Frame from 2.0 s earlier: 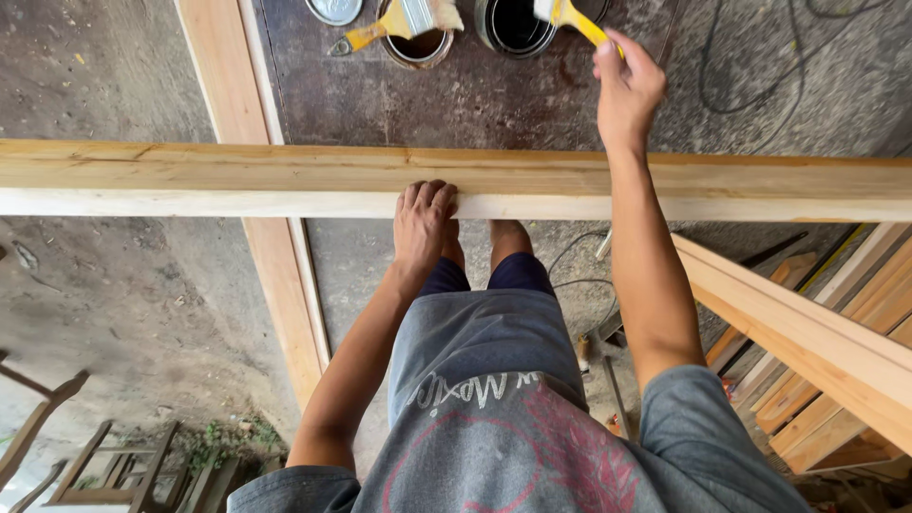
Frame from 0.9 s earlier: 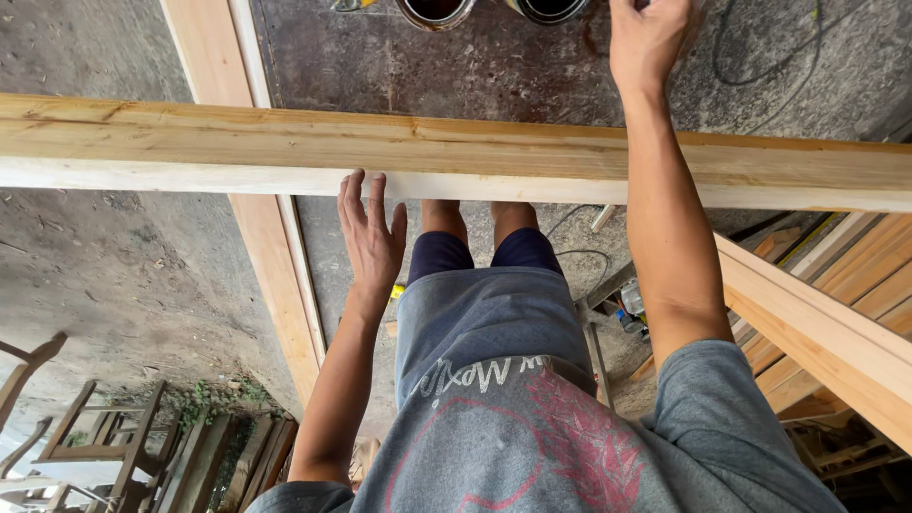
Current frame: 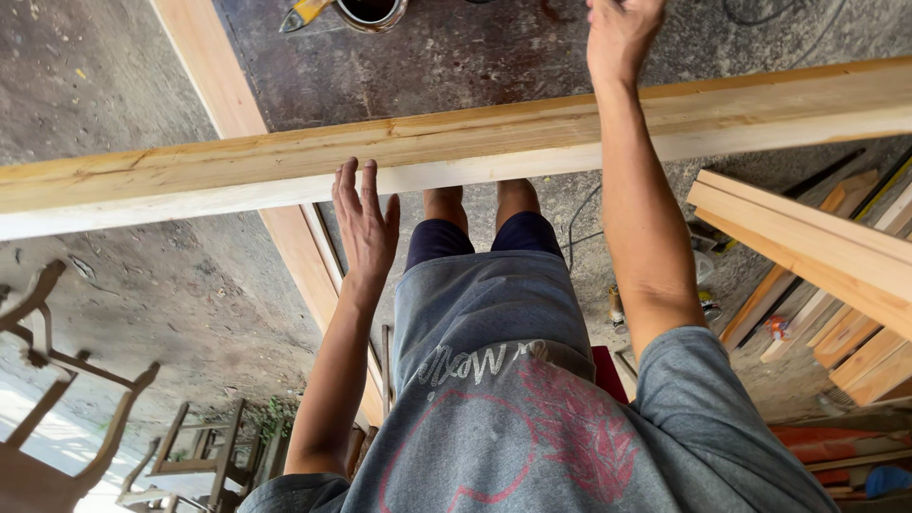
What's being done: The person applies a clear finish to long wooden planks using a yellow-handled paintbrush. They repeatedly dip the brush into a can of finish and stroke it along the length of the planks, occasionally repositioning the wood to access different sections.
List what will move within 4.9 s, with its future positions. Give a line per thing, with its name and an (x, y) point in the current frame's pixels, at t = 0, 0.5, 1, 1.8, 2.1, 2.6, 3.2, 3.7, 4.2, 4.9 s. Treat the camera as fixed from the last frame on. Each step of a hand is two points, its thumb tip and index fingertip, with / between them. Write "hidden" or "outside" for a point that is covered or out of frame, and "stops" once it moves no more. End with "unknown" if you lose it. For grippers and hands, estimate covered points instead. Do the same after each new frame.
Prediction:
yellow-handled paintbrush with white bristles: hidden (762, 86) outside outside outside outside outside outside outside outside
left hand: (392, 197)/(369, 159) (456, 181)/(440, 133) (618, 192)/(645, 140) (702, 189)/(747, 142) (729, 172)/(775, 120) (738, 147)/(756, 109) (721, 145)/(731, 114) (734, 145)/(742, 113) (747, 143)/(759, 112) (738, 148)/(751, 115)
right hand: outside (792, 127)/(789, 109) outside outside outside outside outside outside outside outside

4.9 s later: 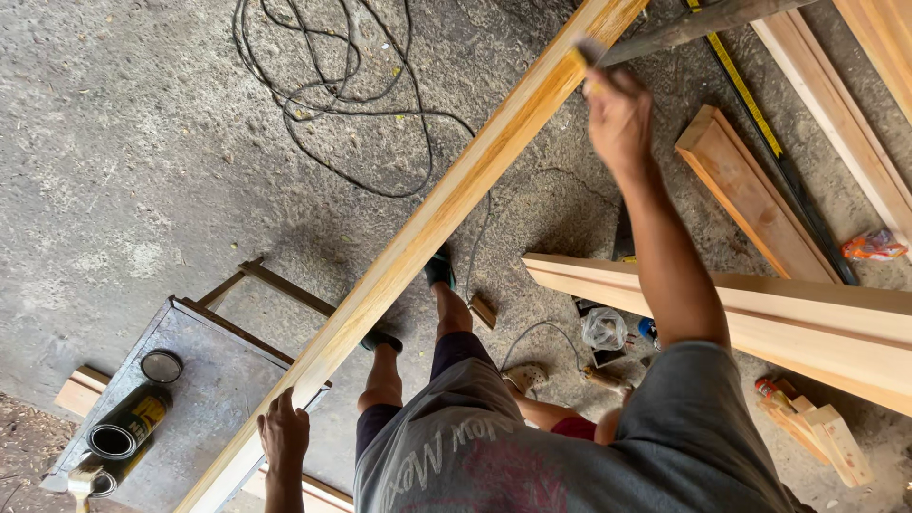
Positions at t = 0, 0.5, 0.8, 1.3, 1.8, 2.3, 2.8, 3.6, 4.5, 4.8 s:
yellow-handled paintbrush with white bristles: (591, 68) (655, 9) (635, 15) (620, 65) (586, 99) outside (629, 19) (343, 385) (61, 486) (80, 474)
left hand: (297, 408)/(289, 385) (298, 406)/(288, 383) (298, 407)/(287, 384) (296, 403)/(289, 382) (292, 408)/(288, 383) (293, 409)/(288, 385) (298, 415)/(290, 389) outside outside outside
right hand: (594, 76)/(586, 62) (658, 21)/(649, 21) (644, 43)/(643, 22) (647, 68)/(641, 62) (636, 76)/(627, 74) outside (637, 33)/(633, 13) (362, 391)/(353, 380) (50, 482)/(44, 480) (66, 469)/(62, 466)

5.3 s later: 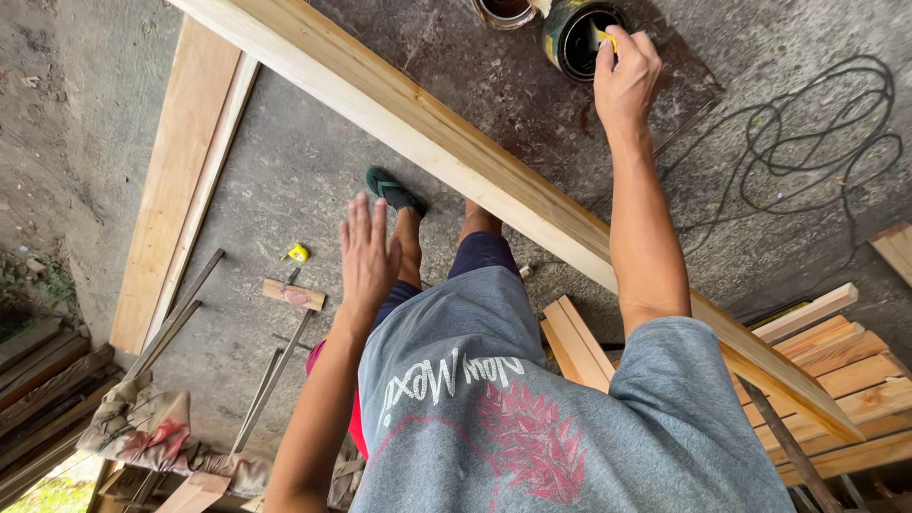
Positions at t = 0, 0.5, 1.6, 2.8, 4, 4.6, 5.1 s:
yellow-handled paintbrush with white bristles: (606, 38) (620, 55) (420, 143) (542, 246) (579, 275) (579, 274) (594, 290)
left hand: (396, 239)/(378, 199) (378, 251)/(353, 212) (220, 144)/(194, 86) (219, 122)/(215, 62) (244, 67)/(245, 21) (441, 187)/(466, 150) (509, 233)/(542, 209)
right hand: (609, 41)/(613, 25) (640, 60)/(641, 45) (442, 175)/(439, 160) (544, 269)/(548, 261) (568, 288)/(579, 283) (584, 296)/(591, 287) (586, 299)/(598, 296)

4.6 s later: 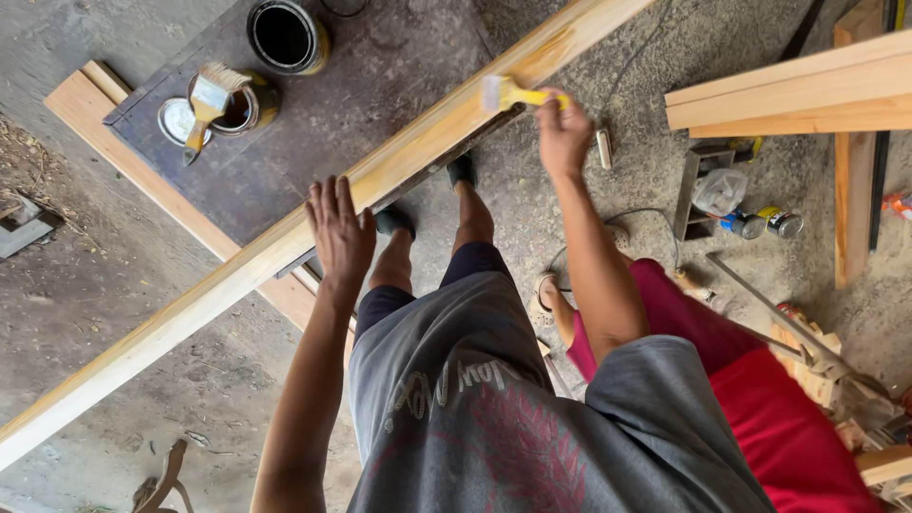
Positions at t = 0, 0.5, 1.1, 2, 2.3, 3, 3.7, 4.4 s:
yellow-handled paintbrush with white bristles: (520, 95) (540, 84) outside (302, 24) (303, 15) (531, 90) (636, 26) (590, 76)
left hand: (368, 210)/(339, 177) (453, 158)/(436, 116) (458, 149)/(437, 114) (296, 277)/(255, 258) (274, 268)/(231, 247) (395, 199)/(369, 159) (452, 174)/(426, 123) (439, 182)/(409, 134)
right hand: (549, 97)/(544, 84) (550, 96)/(552, 80) (626, 6)/outside (304, 23)/(298, 12) (320, 15)/(316, 4) (557, 98)/(552, 89) (658, 36)/(652, 30) (615, 88)/(608, 81)

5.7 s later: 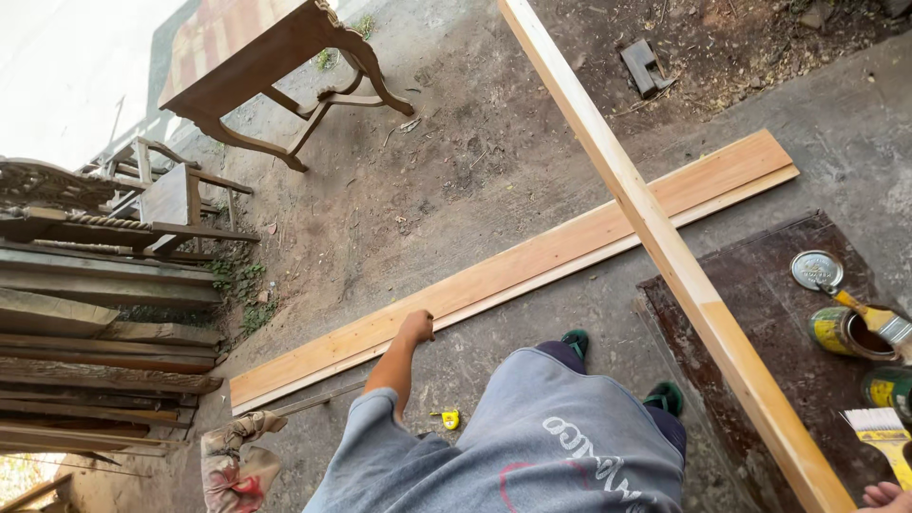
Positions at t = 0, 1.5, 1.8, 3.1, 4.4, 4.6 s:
yellow-handled paintbrush with white bristles: (892, 447) outside outside (620, 232) (909, 446) outside
left hand: (437, 326)/(435, 316) (532, 403)/(531, 390) (538, 394)/(539, 380) (444, 421)/(439, 415) (497, 286)/(520, 240) (583, 293)/(605, 252)
right hand: (893, 482)/(897, 464) outside outside (614, 248)/(608, 252) outside outside

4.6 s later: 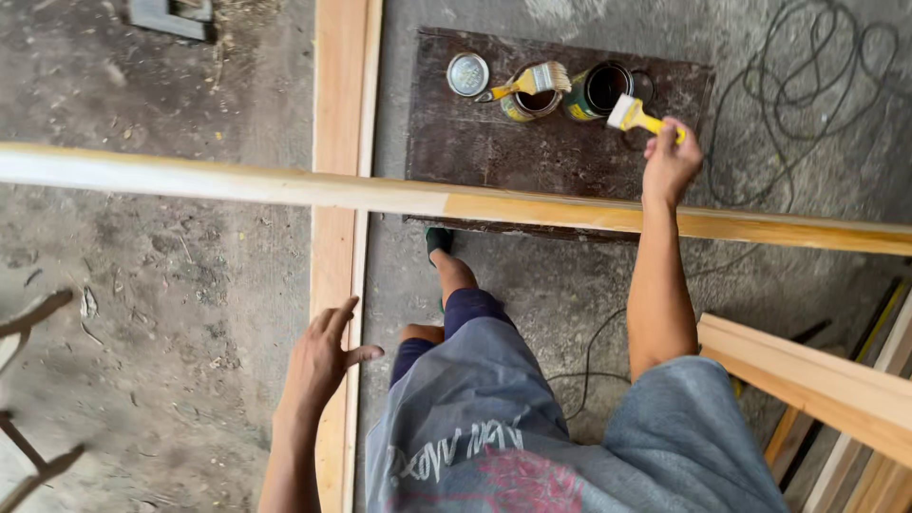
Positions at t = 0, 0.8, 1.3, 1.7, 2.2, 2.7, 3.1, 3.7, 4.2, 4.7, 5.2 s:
yellow-handled paintbrush with white bristles: (643, 120) (612, 94) (636, 155) (419, 219) (383, 219) (484, 227) (289, 213) (224, 208) (203, 204) (155, 203) (227, 203)
left hand: (379, 353)/(350, 296) (368, 294)/(344, 257) (311, 247)/(306, 208) (224, 221)/(224, 172) (178, 209)/(170, 159) (175, 201)/(163, 145) (166, 192)/(161, 139) (84, 202)/(63, 145) (35, 196)/(12, 145) outside (70, 183)/(70, 140)
right hand: (668, 125)/(664, 119) (620, 90)/(622, 87) (656, 172)/(652, 169) (432, 243)/(432, 237) (384, 237)/(388, 230) (486, 245)/(490, 238) (298, 231)/(302, 224) (244, 229)/(249, 223) (223, 226)/(229, 220) (173, 220)/(177, 215) (218, 225)/(221, 214)

